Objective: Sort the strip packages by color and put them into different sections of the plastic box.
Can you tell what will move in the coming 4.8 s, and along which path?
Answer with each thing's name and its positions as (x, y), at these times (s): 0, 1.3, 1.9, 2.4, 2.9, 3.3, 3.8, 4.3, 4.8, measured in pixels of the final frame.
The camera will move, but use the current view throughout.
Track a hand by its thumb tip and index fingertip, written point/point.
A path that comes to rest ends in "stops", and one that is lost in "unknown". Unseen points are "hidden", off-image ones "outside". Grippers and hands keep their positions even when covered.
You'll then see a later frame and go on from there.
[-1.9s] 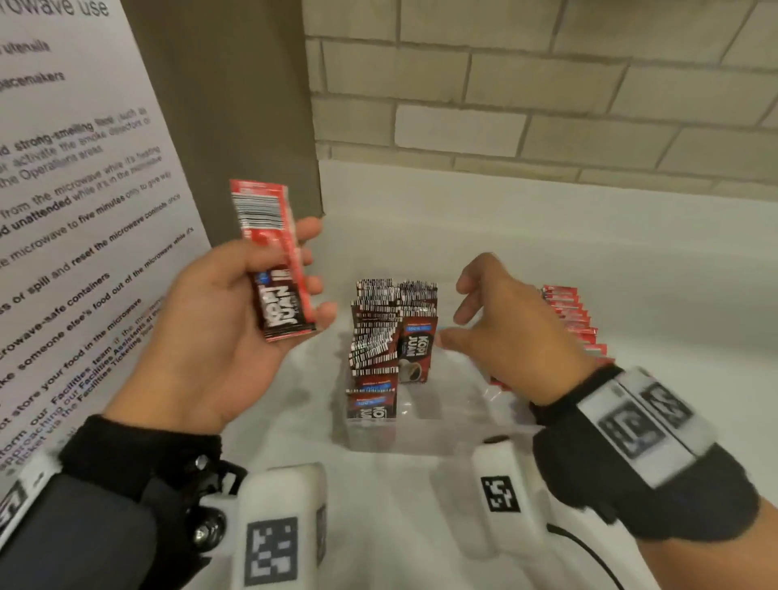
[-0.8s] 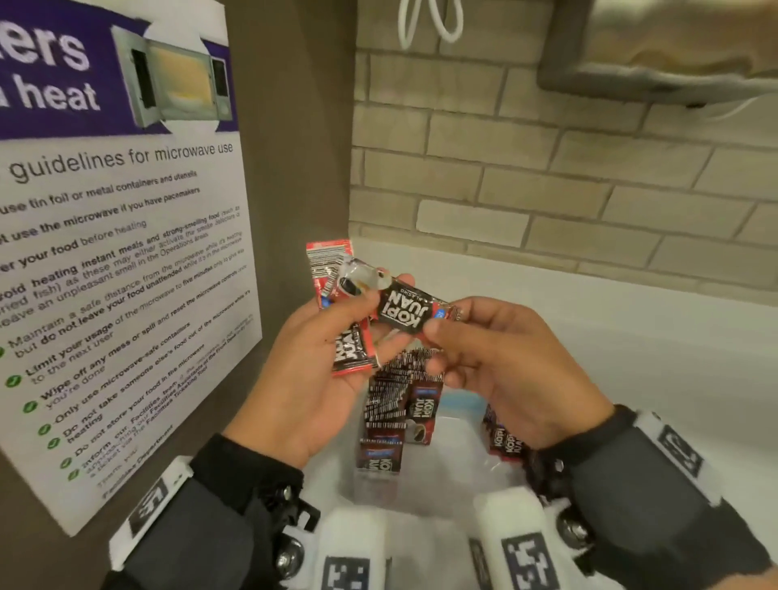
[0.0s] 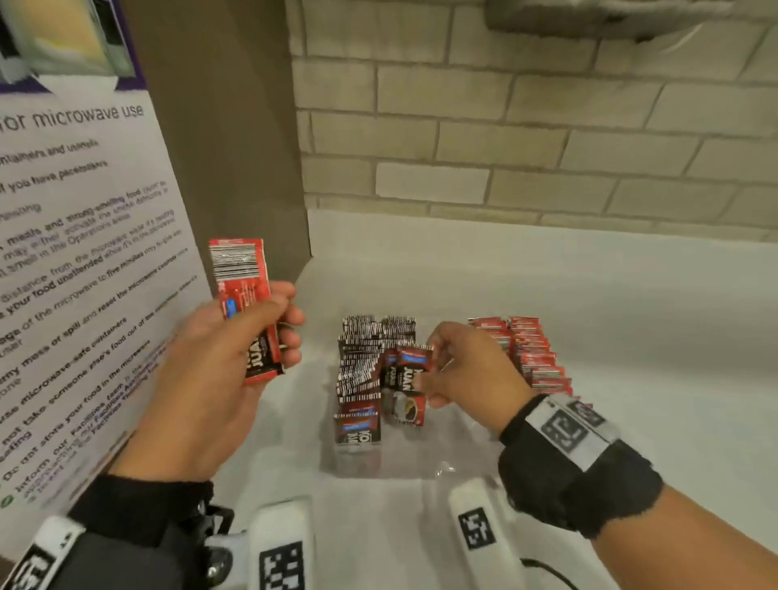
red and black Kopi Juan sachet: (408, 384) (390, 390) (390, 390) (390, 390) hidden hidden hidden hidden hidden
red and black Kopi Juan sachet: (247, 310) (319, 337) (379, 317) (421, 372) (399, 391) (396, 384) (395, 384) (398, 390) (398, 390)
left hand: (283, 296)/(297, 287) (343, 322)/(334, 333) (381, 311)/(382, 285) (313, 348)/(325, 310) (312, 340)/(337, 329) (314, 339)/(352, 326) (326, 338)/(360, 321) (341, 348)/(325, 315) (330, 365)/(333, 345)
right hand: (424, 385)/(432, 367) (373, 318)/(366, 228) (378, 330)/(373, 319) (401, 391)/(420, 378) (382, 405)/(410, 361) (376, 424)/(398, 378) (384, 406)/(402, 368) (407, 414)/(421, 365) (367, 454)/(355, 434)

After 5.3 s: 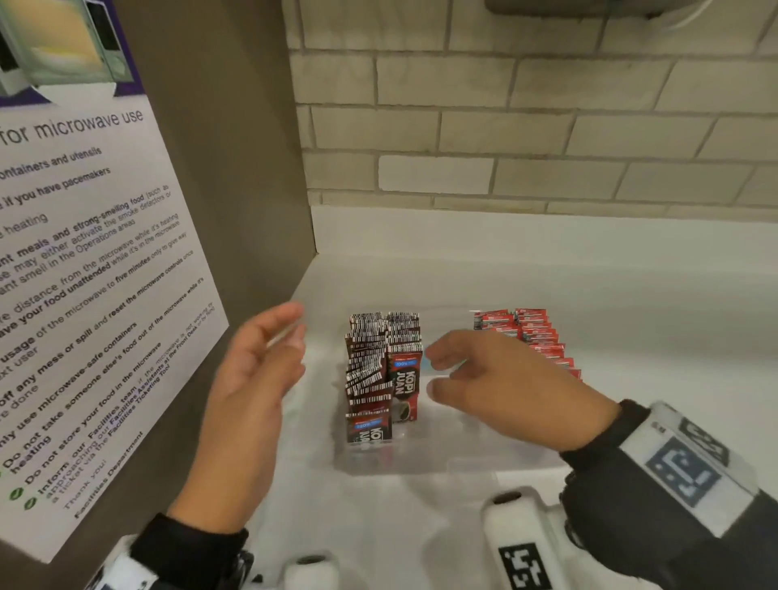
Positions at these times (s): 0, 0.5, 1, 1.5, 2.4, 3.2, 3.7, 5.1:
bunch of red coffee sachets: (495, 321) (495, 321) (495, 321) (517, 360) (536, 289) (384, 298) (394, 271) (351, 283)
left hand: (309, 346)/(306, 307) (457, 342)/(490, 318) (507, 322)/(505, 272) (489, 334)/(498, 318) (463, 242)/(467, 232) (397, 307)/(416, 273) (403, 275)/(414, 256) (381, 286)/(367, 252)
right hand: (422, 378)/(413, 349) (569, 324)/(556, 311) (536, 315)/(530, 276) (512, 334)/(511, 291) (493, 342)/(456, 234) (363, 352)/(373, 284) (385, 302)/(431, 288) (433, 289)/(435, 265)

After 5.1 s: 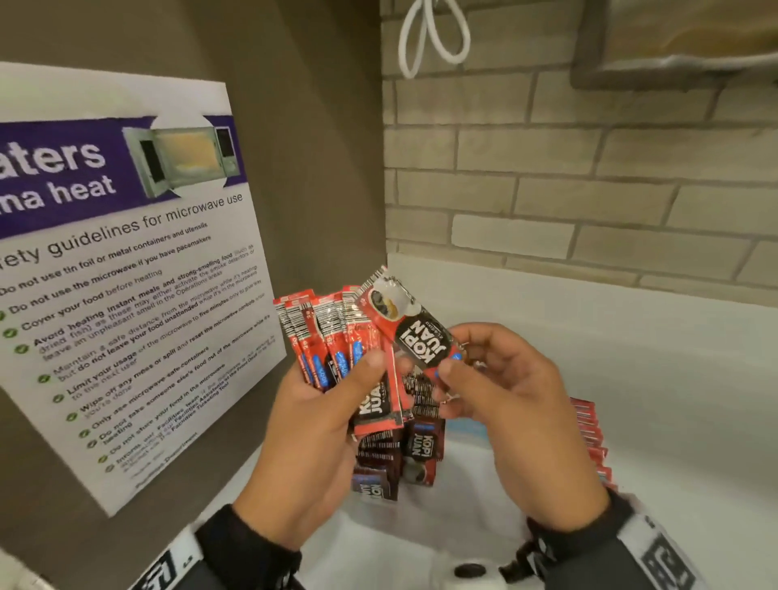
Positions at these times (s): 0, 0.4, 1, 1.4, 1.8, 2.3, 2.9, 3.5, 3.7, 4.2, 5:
bunch of red coffee sachets: (344, 355) (357, 399) (255, 397) (265, 407) (282, 413) (276, 415) (273, 419) (269, 424) (276, 420) (330, 383) (339, 390)
red and black Kopi Juan sachet: (411, 326) (438, 386) (435, 449) (415, 455) (419, 472) (422, 471) (425, 443) (413, 449) (411, 455) stops
red and black Kopi Juan sachet: hidden hidden hidden hidden hidden hidden hidden hidden hidden (378, 357) (408, 370)
left hand: (379, 358)/(382, 322) (401, 425)/(394, 377) (287, 403)/(291, 363) (298, 418)/(300, 379) (316, 448)/(323, 385) (306, 426)/(312, 388) (308, 434)/(308, 395) (308, 437)/(307, 398) (323, 455)/(318, 398) (357, 385)/(370, 356) (394, 421)/(378, 363)
right hand: (438, 367)/(436, 346) (451, 344)/(459, 308) (441, 417)/(449, 416) (425, 426)/(440, 429) (431, 445)/(455, 425) (434, 474)/(447, 465) (427, 456)/(434, 454) (418, 467)/(439, 453) (407, 442)/(441, 437) (382, 410)/(386, 394) (432, 364)/(436, 327)

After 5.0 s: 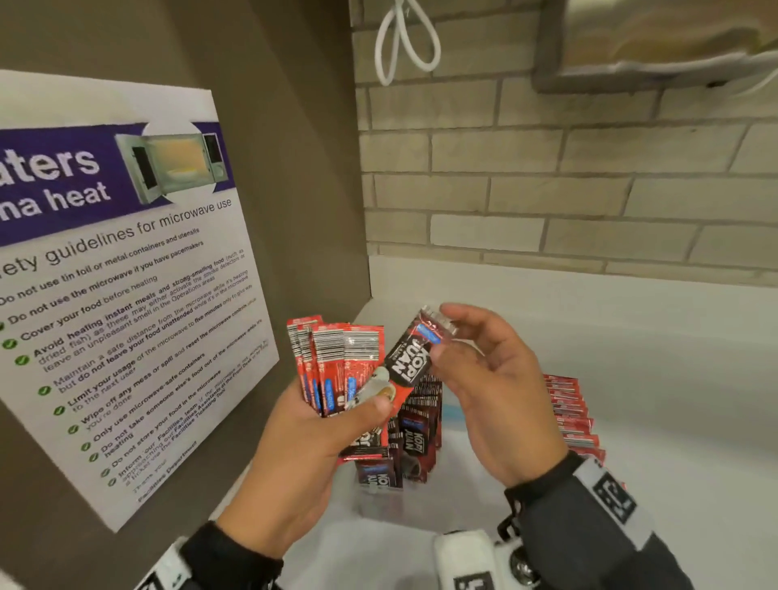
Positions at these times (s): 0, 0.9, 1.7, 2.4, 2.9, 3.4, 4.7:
bunch of red coffee sachets: (343, 383) (274, 412) (331, 371) (330, 367) (289, 365) (327, 397) (321, 386)
red and black Kopi Juan sachet: (408, 359) (418, 448) hidden hidden (419, 450) (419, 450) hidden
red and black Kopi Juan sachet: hidden hidden (361, 358) (390, 363) (390, 368) (424, 355) (420, 457)
left hand: (400, 407)/(378, 355) (327, 436)/(316, 386) (363, 374)/(371, 364) (363, 369)/(377, 344) (332, 366)/(327, 333) (364, 402)/(360, 381) (348, 391)/(354, 355)
right hand: (430, 351)/(432, 316) (429, 422)/(425, 414) (344, 430)/(367, 402) (372, 417)/(386, 420) (426, 394)/(423, 372) (462, 329)/(466, 314) (405, 395)/(413, 384)

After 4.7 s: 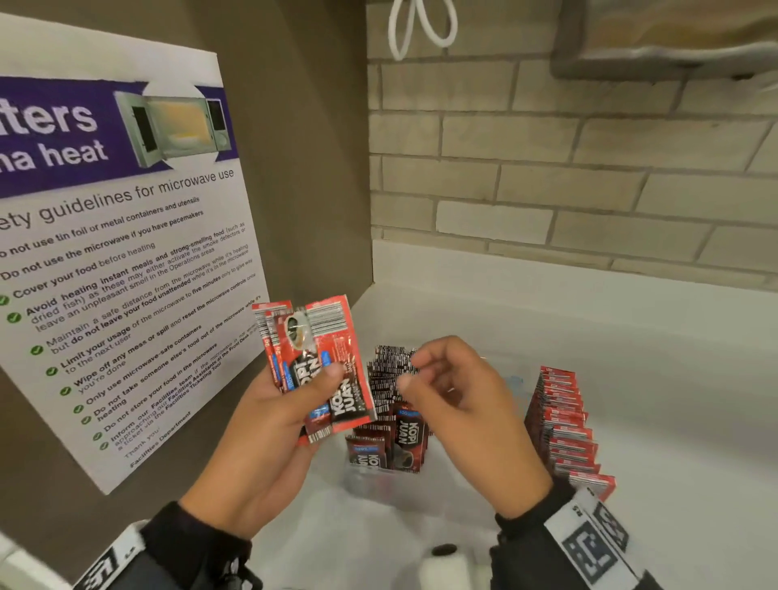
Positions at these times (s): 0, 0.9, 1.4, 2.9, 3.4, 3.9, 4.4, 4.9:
bunch of red coffee sachets: (316, 362) (307, 328) (333, 376) (314, 357) (275, 352) (313, 369) (277, 371) (290, 369)
red and black Kopi Juan sachet: (344, 360) (390, 328) (440, 375) (437, 457) (437, 457) (437, 457) hidden hidden
red and black Kopi Juan sachet: (305, 371) (327, 336) (346, 386) (363, 354) (386, 365) (444, 365) (420, 440) (414, 448)
red and black Kopi Juan sachet: hidden hidden hidden hidden (296, 365) (327, 384) (293, 382) (308, 376)
red and black Kopi Juan sachet: hidden hidden hidden hidden (251, 330) (294, 347) (253, 332) (262, 343)
left hand: (342, 369)/(350, 334) (361, 323)/(361, 312) (382, 395)/(373, 366) (368, 371)/(372, 347) (339, 335)/(327, 335) (370, 367)/(355, 377) (294, 367)/(310, 350) (309, 365)/(320, 342)
right hand: (400, 377)/(409, 366) (411, 367)/(426, 347) (443, 341)/(461, 320) (364, 421)/(385, 404) (439, 361)/(434, 357) (476, 337)/(489, 313) (425, 404)/(416, 400) (407, 424)/(422, 392)

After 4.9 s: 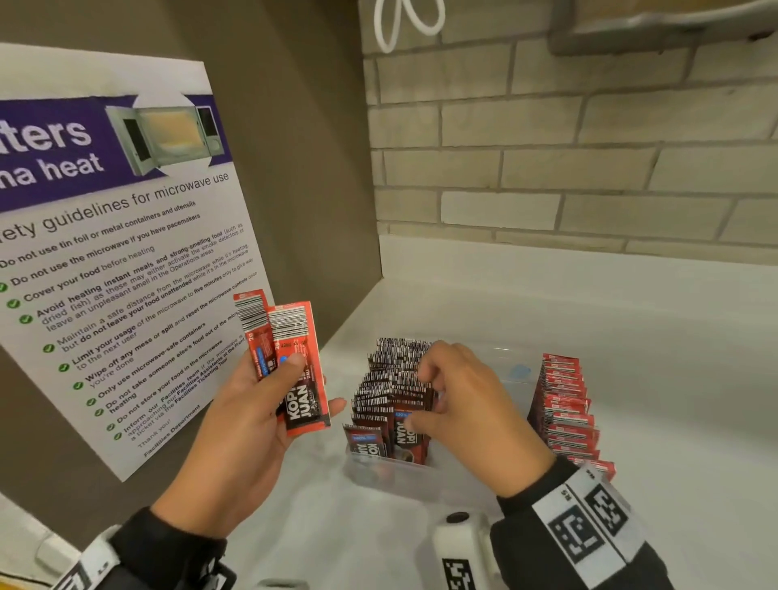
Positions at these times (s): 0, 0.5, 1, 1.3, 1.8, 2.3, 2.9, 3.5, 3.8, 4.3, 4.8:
red and black Kopi Juan sachet: (300, 367) (375, 332) (351, 336) (386, 338) (437, 372) (410, 433) (405, 437) (405, 437) (405, 437) hidden hidden
red and black Kopi Juan sachet: (258, 337) (312, 344) (297, 331) (284, 330) (276, 334) (284, 367) (272, 335) (343, 343) (381, 369) (406, 437) (402, 437)
left hand: (303, 357)/(315, 335) (345, 345)/(366, 324) (348, 349)/(361, 333) (333, 341)/(347, 319) (324, 343)/(323, 340) (308, 372)/(324, 354) (275, 328)/(297, 328) (339, 343)/(349, 337) (349, 416)/(354, 386) (326, 435)/(331, 389) (338, 466)/(348, 383)
right hand: (404, 413)/(417, 381) (387, 379)/(391, 360) (373, 384)/(397, 355) (427, 344)/(424, 327) (445, 342)/(452, 333) (407, 403)/(411, 403) (412, 364)/(427, 363) (377, 365)/(389, 372) (402, 359)/(399, 347) (420, 434)/(419, 424) (405, 452)/(425, 428)

